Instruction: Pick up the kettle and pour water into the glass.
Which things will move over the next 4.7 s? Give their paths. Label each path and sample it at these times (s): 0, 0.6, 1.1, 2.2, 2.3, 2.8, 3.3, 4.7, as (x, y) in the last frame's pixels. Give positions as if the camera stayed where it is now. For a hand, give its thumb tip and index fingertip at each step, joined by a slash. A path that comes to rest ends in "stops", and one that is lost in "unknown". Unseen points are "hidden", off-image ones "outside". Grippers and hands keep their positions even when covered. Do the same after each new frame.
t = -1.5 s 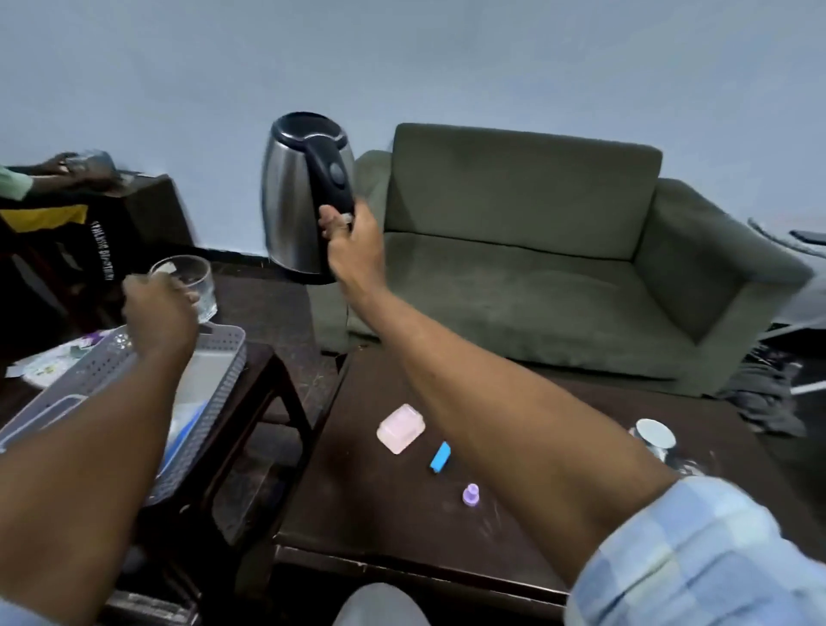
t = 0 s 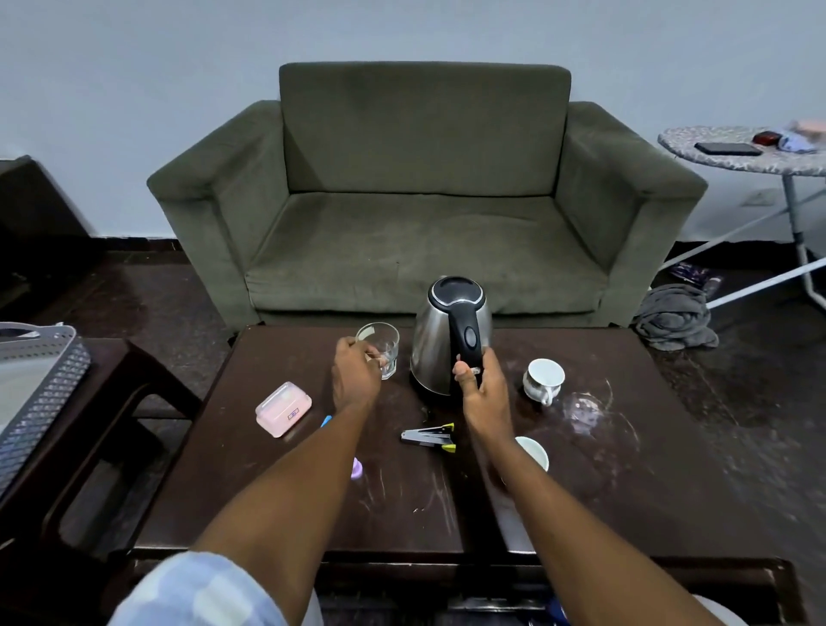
steel electric kettle: (450, 336) (464, 323) (457, 320) (459, 305) (458, 306) (458, 309) (453, 311) (511, 330)
clear drinking glass: (379, 350) (380, 353) (386, 345) (389, 345) (389, 345) (390, 345) (388, 345) (426, 346)
left hand: (378, 364)/(380, 362) (393, 363)/(362, 332) (397, 357)/(373, 323) (395, 357)/(374, 319) (395, 357)/(374, 319) (395, 358)/(374, 318) (396, 357)/(375, 319) (441, 356)/(415, 323)
right hand: (459, 363)/(463, 365) (532, 325)/(528, 309) (477, 280)/(472, 269) (428, 259)/(426, 253) (428, 260)/(425, 255) (433, 263)/(432, 256) (432, 262)/(433, 256) (534, 344)/(555, 337)

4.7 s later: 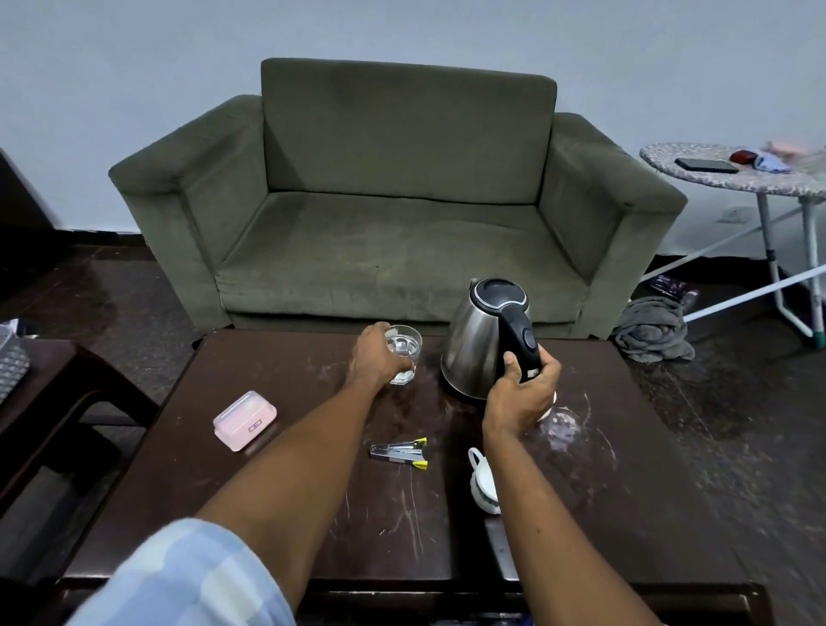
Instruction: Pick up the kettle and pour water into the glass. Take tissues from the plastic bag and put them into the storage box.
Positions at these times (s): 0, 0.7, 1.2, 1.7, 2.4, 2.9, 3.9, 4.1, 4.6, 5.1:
grey compartment storage box: hidden outside outside outside (147, 353) (308, 378) (216, 407) stops
clear plastic bag with blue zip: hidden outside outside outside (304, 282) (416, 308) (367, 319) (354, 328) (341, 334) (350, 366)
white tissues: hidden hidden hidden hidden (307, 274) (415, 300) (378, 304) (370, 308) (364, 332) (357, 355)
left hand: (415, 367)/(389, 331) (148, 296)/(115, 272) outside outside (213, 361)/(198, 283) (327, 401)/(328, 327) (342, 291)/(350, 294) (329, 283)/(340, 291) (366, 304)/(373, 313) (309, 282)/(310, 287)
right hand: (510, 356)/(532, 350) (348, 307)/(371, 272) outside outside (340, 286)/(352, 295) (451, 307)/(453, 313) (398, 317)/(409, 310) (436, 322)/(431, 283) (394, 309)/(415, 345) (407, 338)/(412, 349)

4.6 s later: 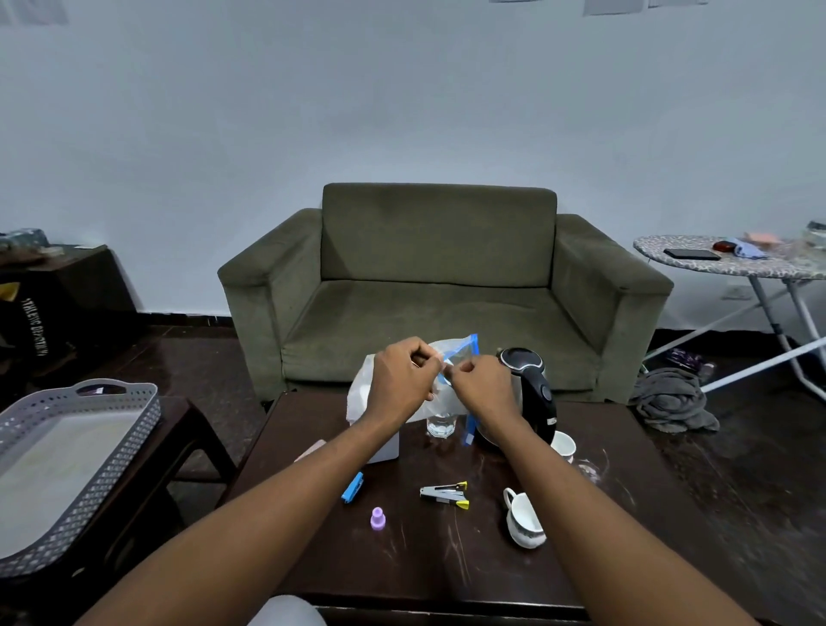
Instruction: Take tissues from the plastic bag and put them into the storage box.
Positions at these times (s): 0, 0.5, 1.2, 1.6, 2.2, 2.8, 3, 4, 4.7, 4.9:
clear plastic bag with blue zip: (419, 378) (423, 402) (355, 445) (315, 511) stops
white tissues: (426, 382) (421, 399) (442, 409) (427, 412) (401, 377) (369, 398) (371, 405) (377, 421) stops
left hand: (432, 361)/(436, 366) (391, 347)/(389, 351) (321, 422)/(321, 431) (276, 450)/(260, 455) (388, 401)/(386, 392) (352, 422)/(358, 420) (352, 425)/(361, 417) (370, 444)/(367, 410) (380, 449)/(362, 442) (382, 480)/(360, 456)
right hand: (447, 366)/(464, 390) (456, 387)/(460, 394) (472, 387)/(470, 384) (462, 392)/(463, 388) (411, 377)/(418, 377) (381, 410)/(374, 402) (387, 412)/(372, 401) (395, 425)/(395, 413) (450, 492)/(451, 475) (443, 511)/(444, 484)

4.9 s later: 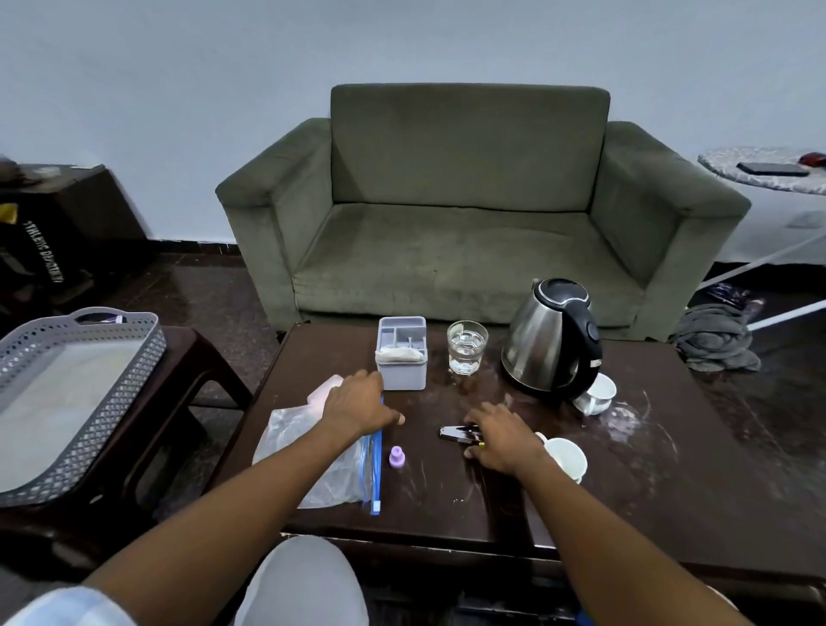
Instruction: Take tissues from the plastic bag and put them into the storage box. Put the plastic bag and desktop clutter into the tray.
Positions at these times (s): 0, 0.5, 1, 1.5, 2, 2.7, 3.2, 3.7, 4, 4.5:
clear plastic bag with blue zip: (325, 462) (310, 480) (371, 433) (357, 367) outside (11, 428) stops
small pink case: (324, 392) (324, 392) (324, 392) (324, 392) (324, 392) (324, 392) (326, 400) (319, 393) (363, 417) (373, 486)
small blue highlighter: (365, 429) (365, 429) (365, 429) (365, 429) hidden hidden (355, 428) (399, 409) (454, 429) (453, 434)
grey and yellow box cutters: (461, 434) (450, 437) (451, 441) (452, 445) (452, 445) (452, 445) (452, 445) (452, 445) (433, 440) (438, 434)
left hand: (401, 419)/(378, 393) (364, 418)/(370, 414) (376, 355)/(381, 352) (331, 340)/(331, 323) outside (75, 391)/(86, 362) (321, 412)/(324, 387) (347, 430)/(340, 406) (377, 433)/(377, 404) (414, 462)/(413, 429)
right hand: (467, 452)/(467, 424) (458, 450)/(466, 429) (380, 393)/(385, 391) (376, 328)/(378, 329) (80, 305)/(78, 310) (213, 353)/(211, 346) (361, 452)/(360, 419) (401, 424)/(404, 403) (454, 443)/(459, 423) (452, 449)/(454, 432)

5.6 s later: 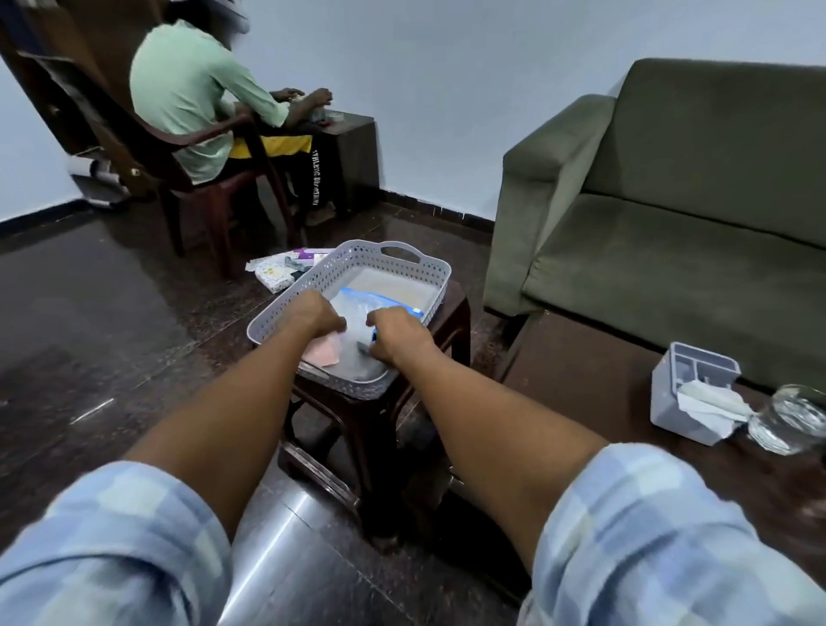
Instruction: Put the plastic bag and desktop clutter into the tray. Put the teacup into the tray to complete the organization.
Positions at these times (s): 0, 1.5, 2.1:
white teacup: hidden outside (466, 242)
white teacup: hidden outside (608, 379)
left hand: (342, 334)/(322, 335) outside (479, 260)/(473, 229)
right hand: (370, 347)/(369, 323) outside (611, 374)/(622, 372)

